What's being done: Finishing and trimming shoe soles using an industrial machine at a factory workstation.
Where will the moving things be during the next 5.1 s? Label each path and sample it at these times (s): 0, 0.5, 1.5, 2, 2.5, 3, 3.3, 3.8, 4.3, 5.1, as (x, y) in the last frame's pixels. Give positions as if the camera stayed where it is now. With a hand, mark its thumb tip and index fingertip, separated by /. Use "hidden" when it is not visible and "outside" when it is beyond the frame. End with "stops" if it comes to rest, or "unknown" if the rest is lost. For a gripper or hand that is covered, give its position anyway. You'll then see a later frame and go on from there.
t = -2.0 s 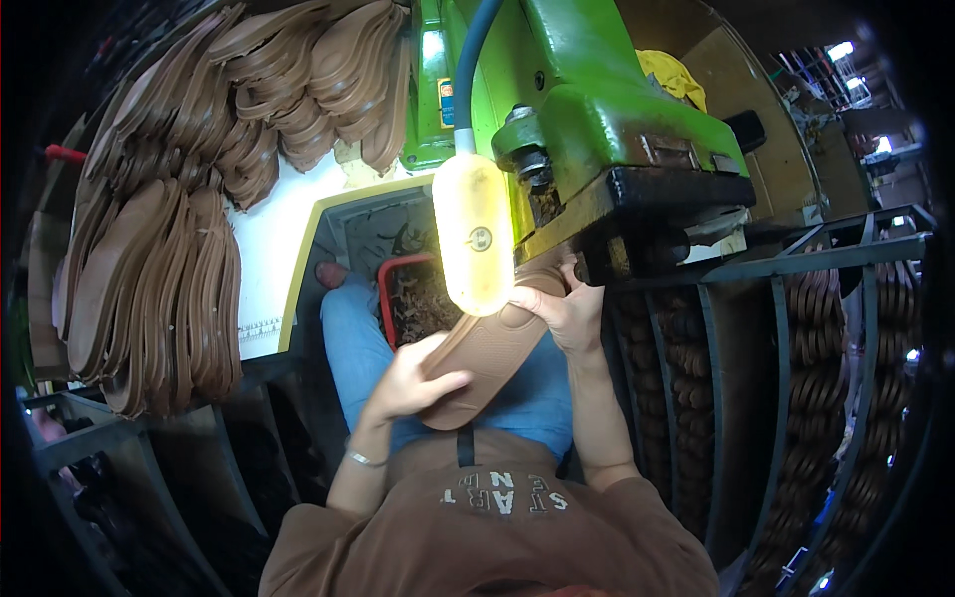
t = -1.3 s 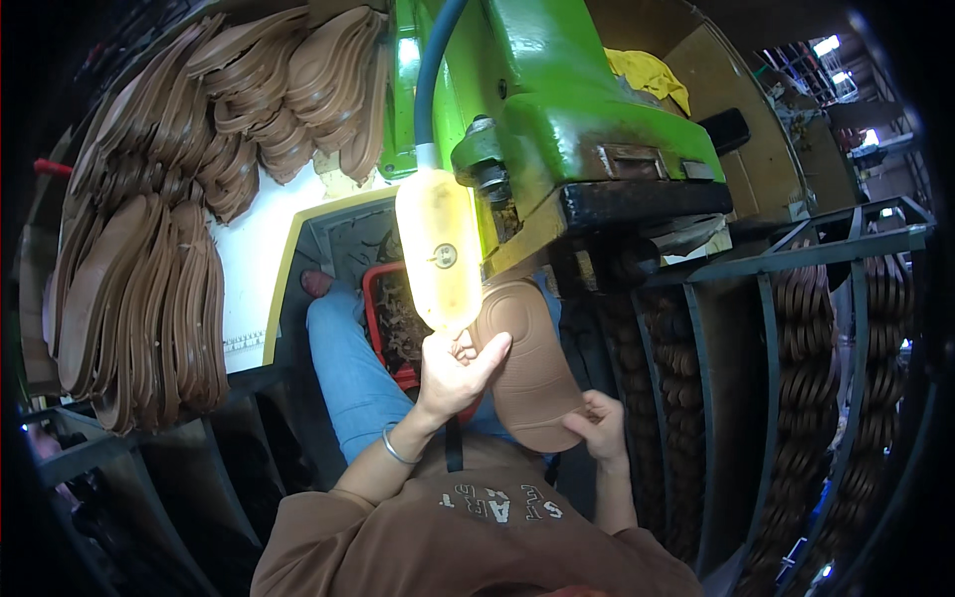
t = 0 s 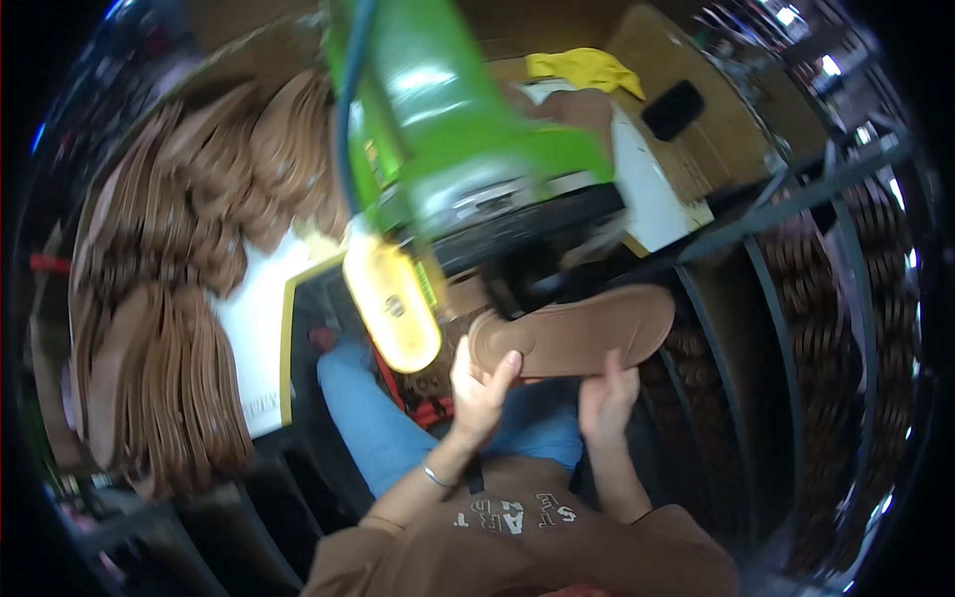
brown shoe sole: (571, 337) (532, 124) hidden hidden hidden hidden hidden hidden hidden hidden
brown shoe sole: (281, 122) (281, 122) (255, 232) (463, 381) (498, 388) (519, 378) (506, 384) (550, 346) (476, 354) (496, 381)
left hand: (518, 356)/(499, 326) (428, 356)/(427, 346) (286, 288)/(266, 304) (435, 385)/(406, 337) (492, 334)/(486, 326) (516, 348)/(493, 317) (491, 347)/(477, 330) (478, 341)/(466, 317) (398, 369)/(387, 347) (481, 339)/(474, 334)
right hand: (615, 351)/(622, 329) (536, 159)/(572, 129) (520, 320)/(519, 311) (520, 411)/(513, 385) (494, 457)/(486, 425) (501, 453)/(500, 420) (503, 455)/(497, 430) (623, 356)/(626, 337) (579, 309)/(581, 288) (499, 341)/(520, 293)

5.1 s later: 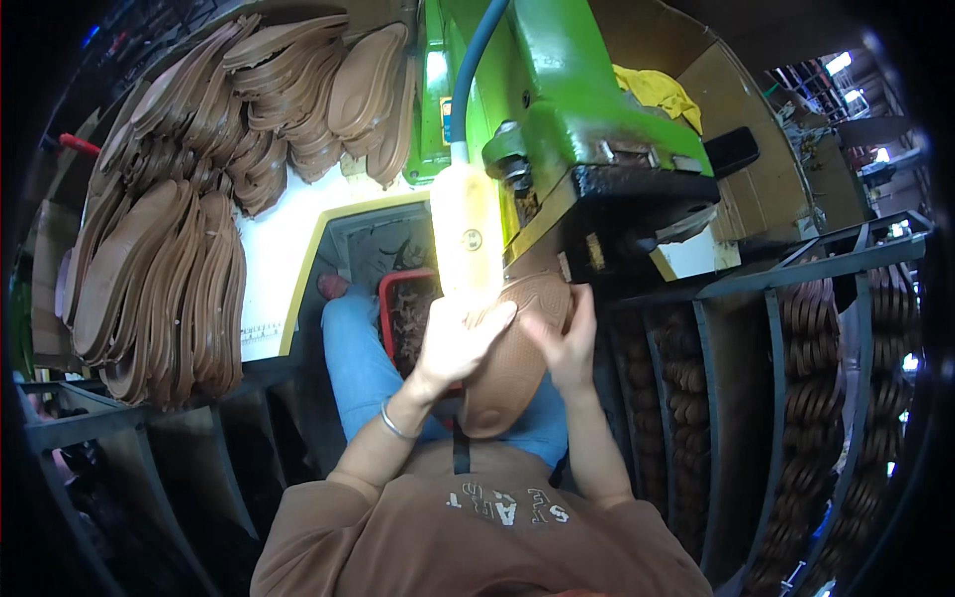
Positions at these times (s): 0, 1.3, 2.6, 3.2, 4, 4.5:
brown shoe sole: (515, 355) (604, 325) (529, 325) (456, 352) (496, 322) (484, 355)
left hand: (508, 311)/(502, 305) (543, 302)/(533, 293) (441, 304)/(438, 287) (389, 384)/(378, 373) (442, 297)/(430, 281) (450, 400)/(444, 385)
right hand: (525, 318)/(554, 277) (680, 301)/(683, 289) (625, 263)/(620, 242) (495, 300)/(506, 269) (598, 273)/(596, 269) (495, 294)/(527, 247)

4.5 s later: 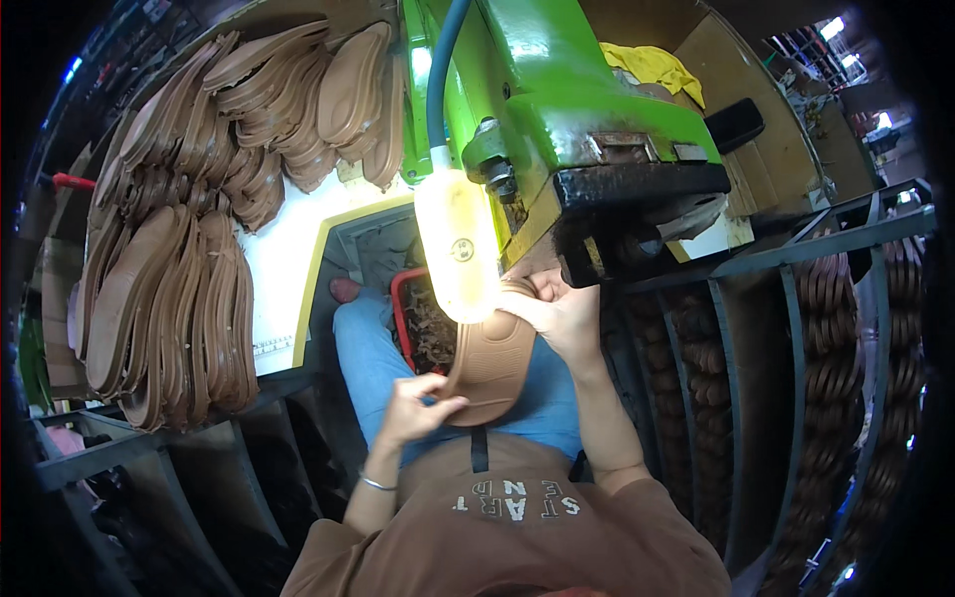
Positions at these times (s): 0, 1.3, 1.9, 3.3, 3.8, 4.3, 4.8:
brown shoe sole: (494, 355) (656, 110) stops
brown shoe sole: (351, 82) (362, 285) (536, 350) (454, 338) (505, 360) (569, 344) (537, 320)
left hand: (464, 402)/(457, 387) (312, 341)/(310, 337) (552, 315)/(547, 304) (375, 343)/(373, 324) (521, 317)/(517, 294) (511, 319)/(503, 295) (460, 330)/(452, 310)
right hand: (498, 294)/(528, 242) (525, 289)/(492, 303) (521, 416)/(523, 392) (561, 290)/(559, 252) (528, 298)/(541, 266) (626, 402)/(623, 382) (627, 266)/(621, 245)

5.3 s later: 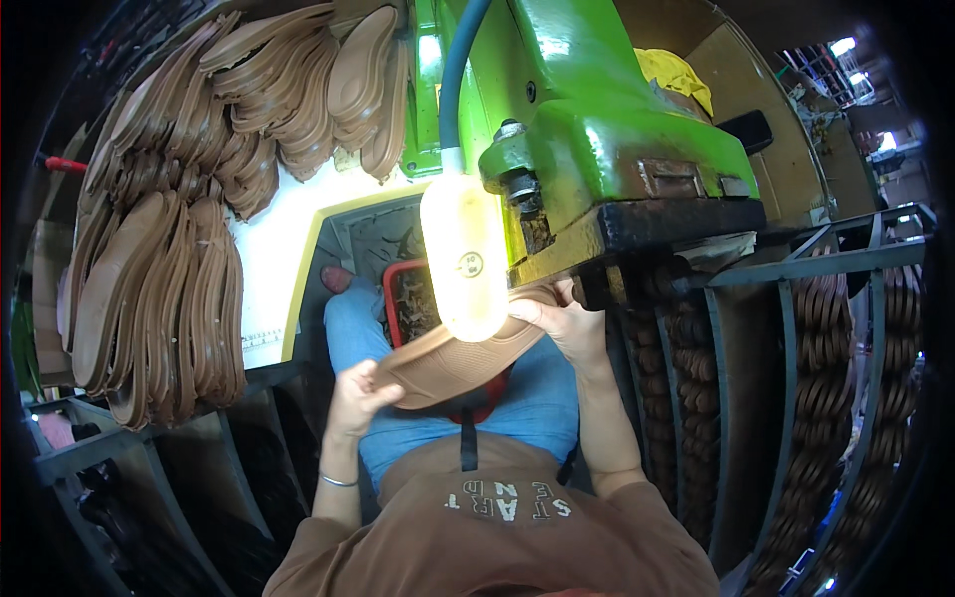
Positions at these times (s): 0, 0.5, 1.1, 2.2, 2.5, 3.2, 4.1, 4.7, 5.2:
brown shoe sole: (463, 358) (597, 352) (586, 97) stops
brown shoe sole: (360, 61) (360, 61) hidden (529, 339) (538, 364) (536, 321) (515, 353) (540, 364) (556, 324)
left hand: (403, 389)/(393, 377) (479, 361)/(480, 334) (304, 162)/(282, 146) (548, 319)/(540, 299) (539, 339)/(527, 305) (458, 317)/(456, 292) (517, 314)/(515, 303) (503, 328)/(500, 318) (491, 315)/(489, 294)
right hand: (508, 308)/(531, 262) (667, 297)/(683, 276) (603, 160)/(629, 161) (493, 410)/(492, 384) (535, 424)/(530, 400) (631, 301)/(641, 282) (528, 323)/(533, 300) (575, 415)/(577, 395) (652, 268)/(654, 255)

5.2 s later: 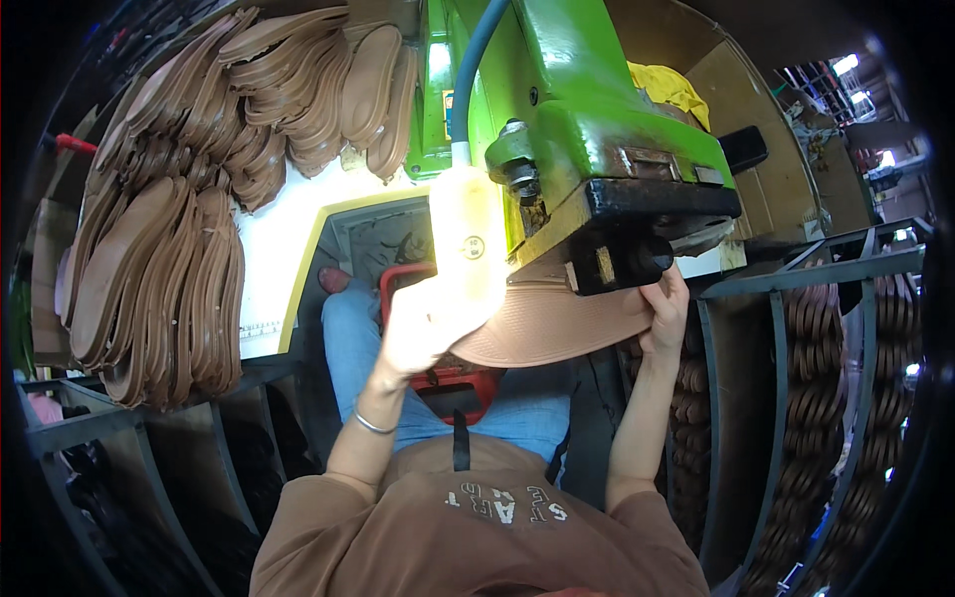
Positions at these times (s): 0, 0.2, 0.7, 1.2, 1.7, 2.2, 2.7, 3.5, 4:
brown shoe sole: (549, 324) (483, 321) (472, 357) (522, 367) (572, 323) (463, 344) (535, 340) (662, 118) (662, 118)
brown shoe sole: (369, 81) (369, 81) (369, 81) (369, 81) (369, 81) (369, 81) (369, 81) (369, 81) (410, 340)
left hand: (486, 312)/(486, 292) (411, 312)/(406, 284) (428, 400)/(423, 388) (522, 332)/(515, 304) (494, 327)/(488, 298) (384, 387)/(387, 369) (471, 374)/(468, 353) (336, 176)/(324, 173) (352, 408)/(333, 378)
right hand: (644, 273)/(646, 261) (594, 274)/(596, 249) (484, 298)/(500, 268) (511, 426)/(512, 400) (657, 304)/(664, 293) (525, 297)/(551, 265) (495, 379)/(527, 343) (630, 203)/(655, 197) (547, 281)/(484, 291)

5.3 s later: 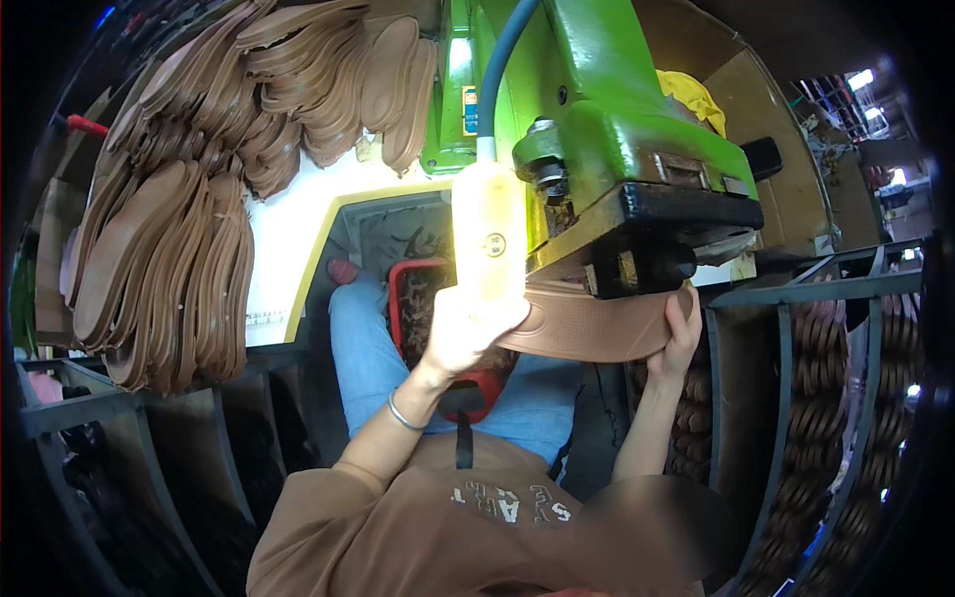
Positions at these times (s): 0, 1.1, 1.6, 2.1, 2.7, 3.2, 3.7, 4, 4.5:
brown shoe sole: (589, 324) (510, 366) (582, 345) (552, 332) (563, 358) (560, 330) (462, 336) (508, 355) (722, 180)
left hand: (520, 315)/(519, 297) (528, 321)/(526, 302) (522, 323)/(519, 320) (525, 324)/(514, 301) (530, 313)/(527, 304) (475, 323)/(473, 307) (371, 357)/(365, 352) (501, 426)/(498, 401) (396, 117)/(372, 102)
right hand: (671, 301)/(674, 279) (530, 317)/(548, 286) (630, 390)/(635, 372) (598, 355)/(593, 338) (589, 420)/(586, 394) (646, 308)/(645, 295) (533, 310)/(540, 284) (514, 301)/(528, 272) (714, 304)/(711, 289)

